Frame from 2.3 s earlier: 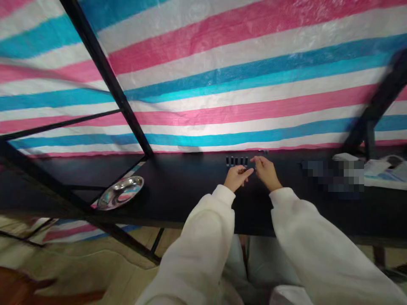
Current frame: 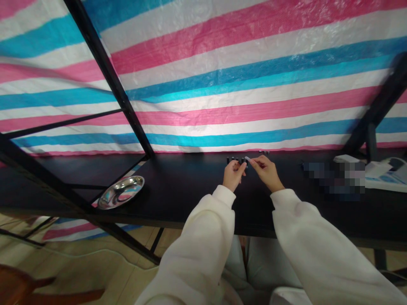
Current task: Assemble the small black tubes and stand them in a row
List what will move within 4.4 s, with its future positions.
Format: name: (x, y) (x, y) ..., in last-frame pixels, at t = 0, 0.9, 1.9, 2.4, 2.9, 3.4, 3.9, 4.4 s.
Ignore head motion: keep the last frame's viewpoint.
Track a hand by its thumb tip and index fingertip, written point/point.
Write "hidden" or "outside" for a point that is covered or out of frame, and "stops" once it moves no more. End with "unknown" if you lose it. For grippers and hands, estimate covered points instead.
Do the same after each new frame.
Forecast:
small black tube: (236, 166) (247, 165) (260, 152) stops
small clear cap: (246, 158) hidden hidden hidden hidden (261, 153) stops
left hand: (246, 163)/(242, 167) (252, 168)/(246, 178) (254, 180)/(251, 189) stops
right hand: (250, 162)/(250, 164) (250, 169)/(250, 171) (261, 150)/(262, 151) (257, 152)/(258, 152) (256, 153)/(259, 154) (262, 154)/(262, 156) stops

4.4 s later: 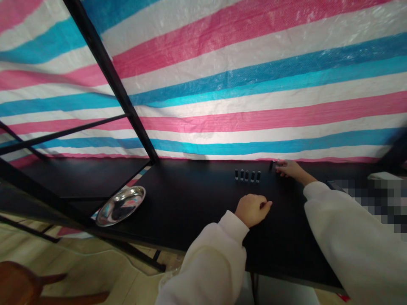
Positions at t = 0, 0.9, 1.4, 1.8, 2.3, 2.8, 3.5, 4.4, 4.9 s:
small black tube: (258, 176) (259, 175) (259, 175) (257, 181) (257, 184) (252, 186) (243, 177) (269, 180) (276, 168)
left hand: (272, 203)/(265, 212) (268, 198)/(262, 208) (259, 184)/(256, 181) (255, 182)/(255, 181) (254, 178)/(253, 186) (255, 180)/(253, 182) (250, 176)/(249, 181) (270, 193)/(269, 198) (270, 202)/(268, 209)
right hand: (276, 168)/(276, 166) (258, 177)/(259, 176) (263, 180)/(257, 172) (262, 184)/(257, 178) (265, 181)/(261, 181) (259, 187)/(259, 189) (262, 185)/(263, 186) (272, 181)/(271, 183) (278, 166)/(280, 169)

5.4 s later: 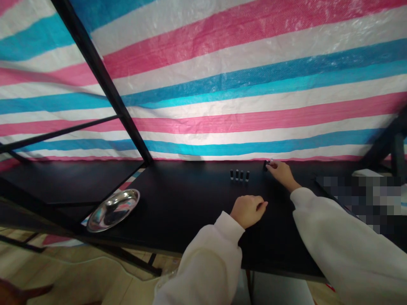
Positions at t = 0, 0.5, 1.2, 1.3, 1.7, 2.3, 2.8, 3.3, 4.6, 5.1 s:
small black tube: (247, 176) (247, 176) (247, 176) (247, 176) (247, 176) (247, 176) (247, 176) (247, 176) (254, 170) (255, 185)
left hand: (267, 204)/(262, 210) (268, 206)/(262, 212) (268, 206)/(262, 212) (268, 206)/(262, 213) (268, 206)/(262, 213) (268, 205)/(262, 212) (268, 205)/(261, 212) (267, 205)/(261, 212) (259, 190)/(255, 196) (254, 183)/(251, 183)
right hand: (268, 166)/(269, 166) (266, 166)/(268, 166) (265, 165)/(268, 165) (265, 165)/(267, 165) (265, 165)/(267, 166) (268, 167)/(271, 168) (271, 171)/(272, 170) (269, 170)/(271, 170) (252, 175)/(252, 173) (253, 187)/(249, 180)

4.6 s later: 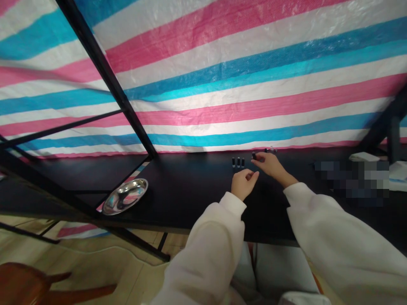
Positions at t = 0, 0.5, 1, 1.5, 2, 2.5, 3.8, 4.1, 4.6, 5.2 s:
small black tube: (254, 156) (255, 167) (254, 169) (253, 168) (247, 167) (237, 164) (257, 169) (268, 154) stops
small clear cap: hidden hidden hidden hidden (253, 167) (248, 171) (263, 160) hidden hidden hidden
left hand: (259, 172)/(256, 179) (254, 166)/(251, 167) (253, 165)/(250, 166) (253, 164)/(250, 167) (244, 161)/(243, 171) (241, 161)/(241, 165) (251, 169)/(253, 173) (257, 176)/(258, 181) (258, 178)/(259, 184) (258, 179)/(259, 185)
right hand: (252, 161)/(253, 160) (253, 171)/(249, 165) (258, 165)/(257, 173) (258, 164)/(258, 171) (257, 165)/(256, 170) (250, 175)/(251, 176) (258, 165)/(259, 167) (268, 151)/(269, 153) (268, 155)/(269, 155) (265, 156)/(267, 155)

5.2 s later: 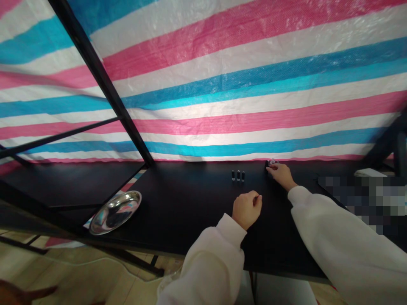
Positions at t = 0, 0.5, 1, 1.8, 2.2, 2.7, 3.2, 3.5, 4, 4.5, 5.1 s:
small black tube: (243, 176) (243, 176) (243, 176) (243, 176) (243, 176) (250, 174) (254, 183) (258, 191) (259, 191) (254, 190) (253, 198)
left hand: (260, 197)/(261, 203) (260, 197)/(261, 203) (260, 197)/(261, 203) (258, 196)/(258, 204) (252, 196)/(252, 204) (253, 195)/(253, 205) (251, 183)/(251, 186) (252, 182)/(252, 186) (253, 183)/(252, 186) (248, 180)/(248, 187) (254, 185)/(250, 186)
right hand: (267, 168)/(269, 167) (269, 172)/(270, 171) (274, 173)/(274, 173) (272, 179)/(276, 179) (245, 179)/(245, 175) (249, 178)/(252, 179) unknown

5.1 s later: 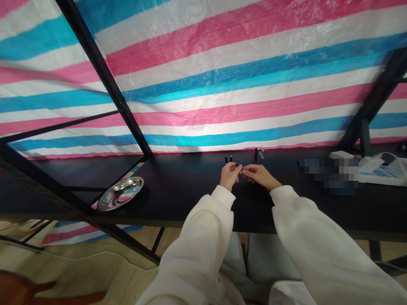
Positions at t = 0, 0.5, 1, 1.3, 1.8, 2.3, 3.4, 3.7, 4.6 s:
small black tube: (240, 171) (230, 160) (236, 169) (239, 172) (240, 172) (240, 173) (257, 156) stops
small clear cap: (243, 169) (241, 168) (248, 160) (248, 161) (250, 161) (250, 162) hidden hidden (262, 157)
left hand: (242, 165)/(239, 167) (235, 160)/(233, 164) (244, 167)/(243, 172) (245, 172)/(247, 173) (245, 174)/(248, 173) (246, 175)/(247, 176) (245, 176)/(248, 179) stops
right hand: (242, 171)/(243, 173) (243, 171)/(243, 172) (247, 164)/(247, 167) (245, 167)/(246, 168) (244, 169)/(245, 169) (243, 170)/(245, 172) (258, 158)/(259, 161) (256, 158)/(258, 161) (259, 162)/(260, 164)

